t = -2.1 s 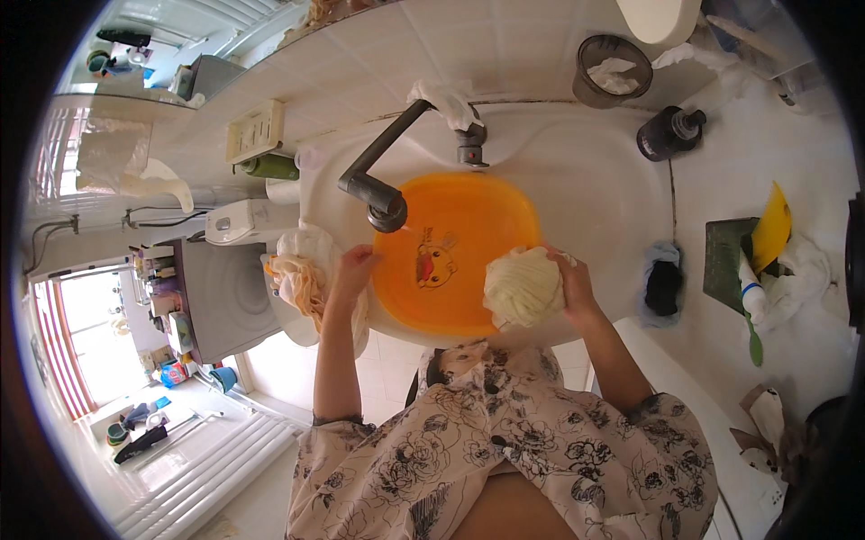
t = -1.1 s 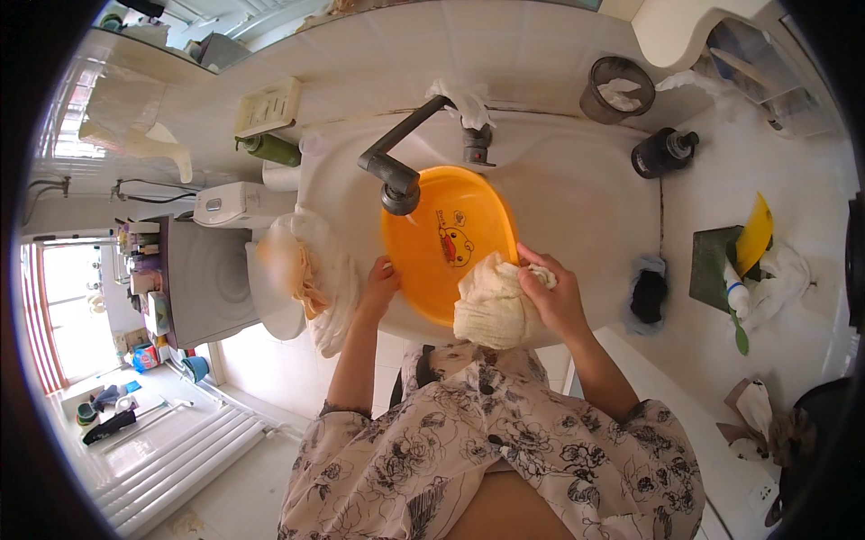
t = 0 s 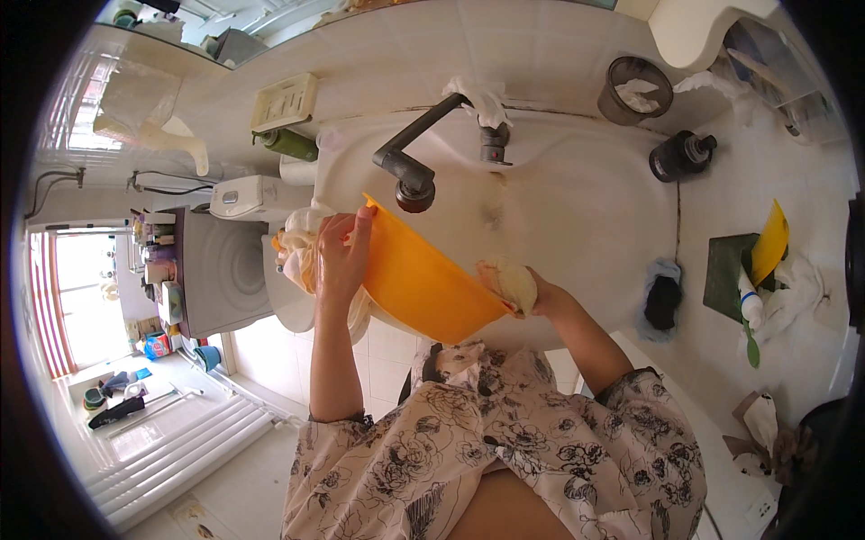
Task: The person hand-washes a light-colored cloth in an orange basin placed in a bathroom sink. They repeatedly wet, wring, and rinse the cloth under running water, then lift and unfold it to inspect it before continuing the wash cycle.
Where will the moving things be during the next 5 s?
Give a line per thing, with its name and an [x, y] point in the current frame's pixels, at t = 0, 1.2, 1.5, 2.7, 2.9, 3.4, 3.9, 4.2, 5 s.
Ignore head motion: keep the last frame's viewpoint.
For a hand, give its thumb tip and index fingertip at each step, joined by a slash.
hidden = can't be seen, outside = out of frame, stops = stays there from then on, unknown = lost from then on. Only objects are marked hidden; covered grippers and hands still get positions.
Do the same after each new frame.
orange plastic basin: [426, 281] [480, 230] stops
pale yellow cloth: [510, 286] [455, 259] [471, 262] [451, 240] [466, 229] [485, 232] [444, 213] [451, 225] [442, 236]
left hand: [366, 213]/[362, 218] [448, 216]/[453, 213] [472, 228]/[476, 227] [441, 181]/[455, 177] [468, 212]/[475, 205] [440, 211]/[449, 202] [433, 189]/[438, 184] [440, 192]/[441, 190] [429, 219]/[426, 198]
right hand: [504, 267]/[485, 271] [439, 228]/[439, 226] [465, 220]/[460, 221] [452, 203]/[460, 192] [481, 184]/[483, 175] [548, 203]/[545, 194] [426, 213]/[439, 210] [459, 188]/[468, 191] [467, 213]/[450, 209]

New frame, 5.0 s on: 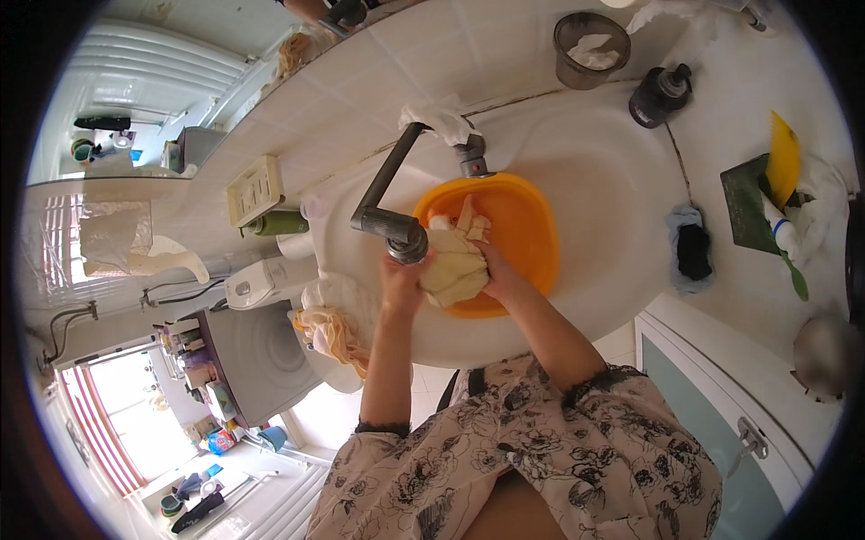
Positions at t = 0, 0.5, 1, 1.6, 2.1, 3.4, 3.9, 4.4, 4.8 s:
orange plastic basin: [489, 244] [489, 244] [489, 244] [489, 244] [489, 244] [441, 273] [420, 312] [481, 259] [472, 254]
pale yellow cloth: [453, 265] [459, 273] [448, 244] [437, 251] [452, 278] [507, 291] [500, 317] [534, 275] [519, 262]
left hand: [433, 255]/[423, 234] [441, 259]/[445, 230] [441, 243]/[436, 228] [412, 234]/[427, 228] [445, 254]/[441, 254] [385, 267]/[384, 260] [356, 238]/[362, 248] [420, 276]/[414, 265] [423, 268]/[409, 259]
right hand: [470, 233]/[452, 234] [456, 233]/[436, 245] [468, 216]/[434, 221] [441, 250]/[439, 236] [460, 283]/[460, 282] [516, 262]/[502, 266] [521, 330]/[487, 308] [554, 252]/[558, 232] [531, 257]/[538, 245]

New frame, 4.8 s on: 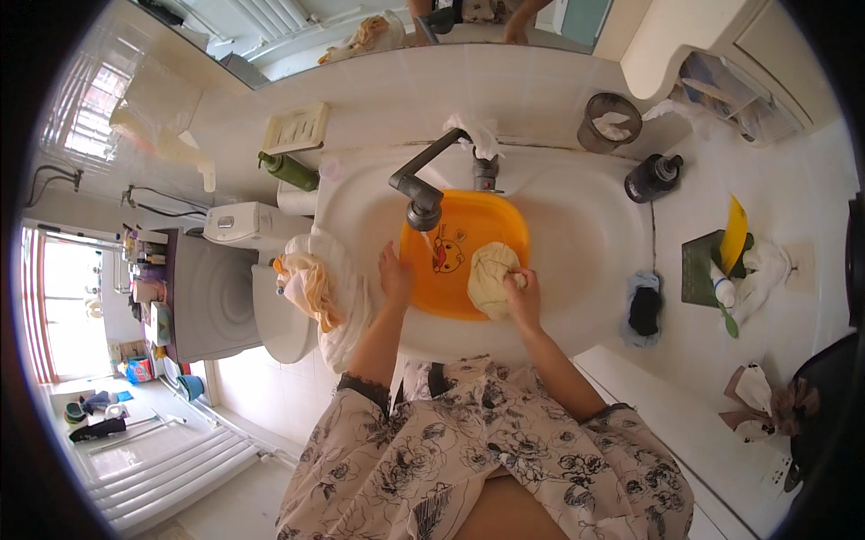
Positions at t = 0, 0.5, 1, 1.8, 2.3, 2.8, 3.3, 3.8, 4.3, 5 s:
pale yellow cloth: [493, 278] [441, 264] [440, 251] [424, 255] [430, 264] [434, 257] [432, 259] [430, 254] [435, 249] [414, 255]
left hand: [406, 258]/[397, 247] [427, 236]/[429, 232] [429, 242]/[435, 241] [390, 206]/[408, 212] [410, 221]/[411, 225] [401, 217]/[412, 223] [412, 230]/[406, 215] [428, 234]/[418, 215] [439, 234]/[431, 221] [392, 231]/[389, 221]
right hand: [505, 276]/[514, 270] [463, 261]/[465, 258] [443, 245]/[440, 239] [429, 235]/[432, 236] [428, 213]/[418, 220] [433, 235]/[434, 231] [428, 224]/[418, 226] [429, 222]/[430, 218] [459, 229]/[461, 230] [452, 231]/[428, 228]

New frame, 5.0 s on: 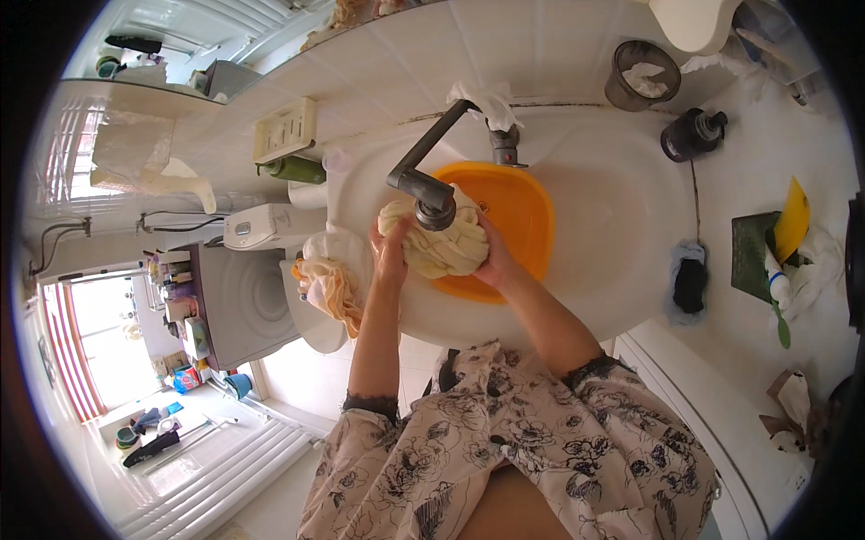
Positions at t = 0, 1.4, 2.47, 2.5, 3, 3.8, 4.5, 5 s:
orange plastic basin: [487, 232] [487, 232] [489, 233] [487, 234] [466, 247] [435, 289] [492, 235] [490, 233]
pale yellow cloth: [438, 243] [464, 235] [533, 267] [536, 271] [517, 299] [529, 311] [543, 291] [511, 255]
left hand: [411, 221]/[406, 208] [438, 200]/[465, 204] [442, 244]/[421, 230] [440, 249]/[418, 235] [403, 260]/[396, 253] [396, 208]/[381, 226] [435, 265]/[429, 258] [476, 238]/[475, 236]
right hand: [477, 211]/[450, 210] [463, 238]/[470, 225] [567, 245]/[571, 234] [567, 247]/[568, 237] [542, 262]/[531, 256] [518, 307]/[504, 298] [564, 253]/[562, 245] [538, 233]/[526, 235]

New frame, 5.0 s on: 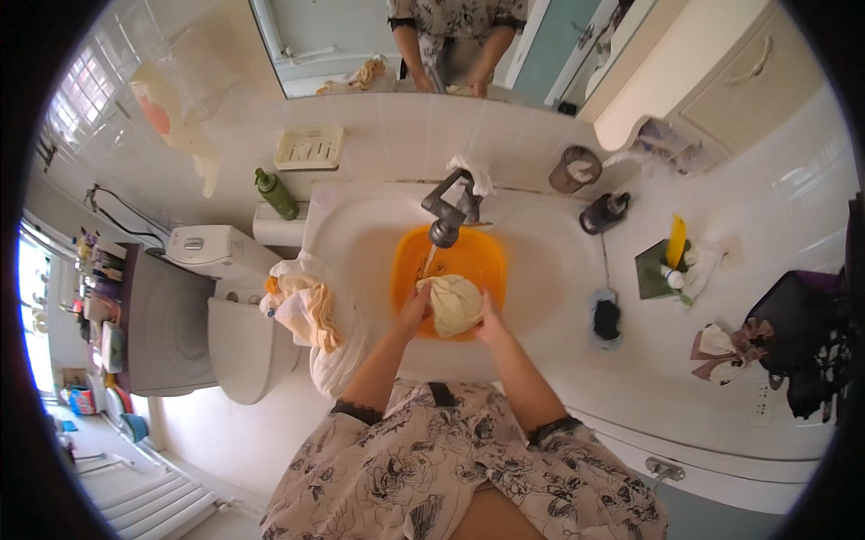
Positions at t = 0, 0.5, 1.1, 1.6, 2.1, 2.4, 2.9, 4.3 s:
pale yellow cloth: [453, 304] [428, 278] [430, 297] [427, 285] [422, 277] [424, 279] [410, 275] [415, 276]
left hand: [426, 286]/[423, 287] [431, 247]/[428, 245] [415, 250]/[424, 260] [417, 249]/[422, 245] [413, 267]/[415, 251] [403, 245]/[411, 245] [391, 227]/[406, 237] [393, 252]/[411, 250]
right hand: [476, 285]/[463, 290] [438, 276]/[438, 266] [427, 254]/[426, 268] [435, 254]/[431, 257] [426, 241]/[416, 243] [431, 249]/[428, 246] [436, 260]/[431, 259] [400, 279]/[410, 273]

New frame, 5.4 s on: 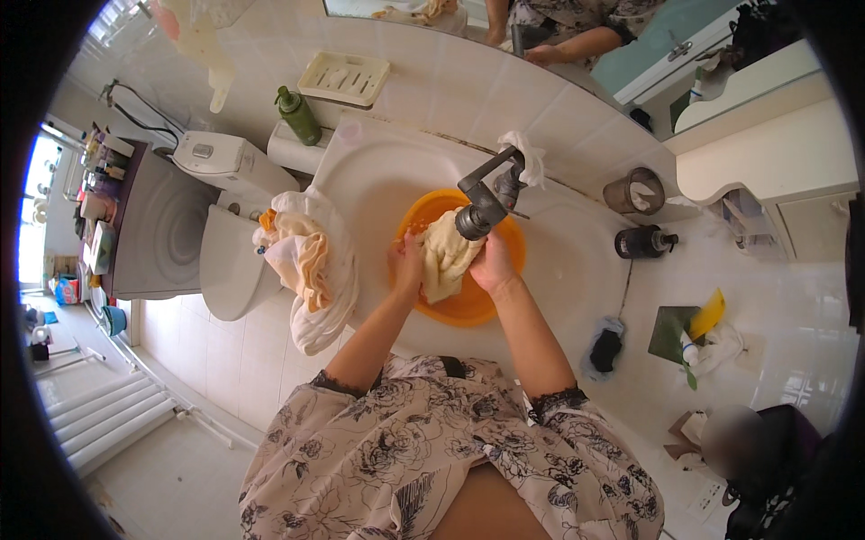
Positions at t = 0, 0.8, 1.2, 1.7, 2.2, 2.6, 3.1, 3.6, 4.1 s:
pale yellow cloth: [447, 255] [440, 234] [448, 249] [448, 261] [433, 253] [456, 252] [451, 254] [454, 245] [441, 254]
left hand: [421, 231]/[419, 230] [422, 214]/[448, 219] [436, 217]/[452, 224] [435, 258]/[428, 229] [457, 230]/[462, 216] [452, 260]/[455, 220] [421, 236]/[430, 214] [420, 253]/[427, 231] [440, 274]/[436, 239]
right hand: [483, 214]/[459, 210] [415, 240]/[427, 245] [443, 205]/[447, 209] [462, 236]/[458, 222] [445, 264]/[453, 249] [477, 212]/[471, 209] [462, 250]/[464, 238] [459, 245]/[473, 220] [476, 239]/[451, 237]

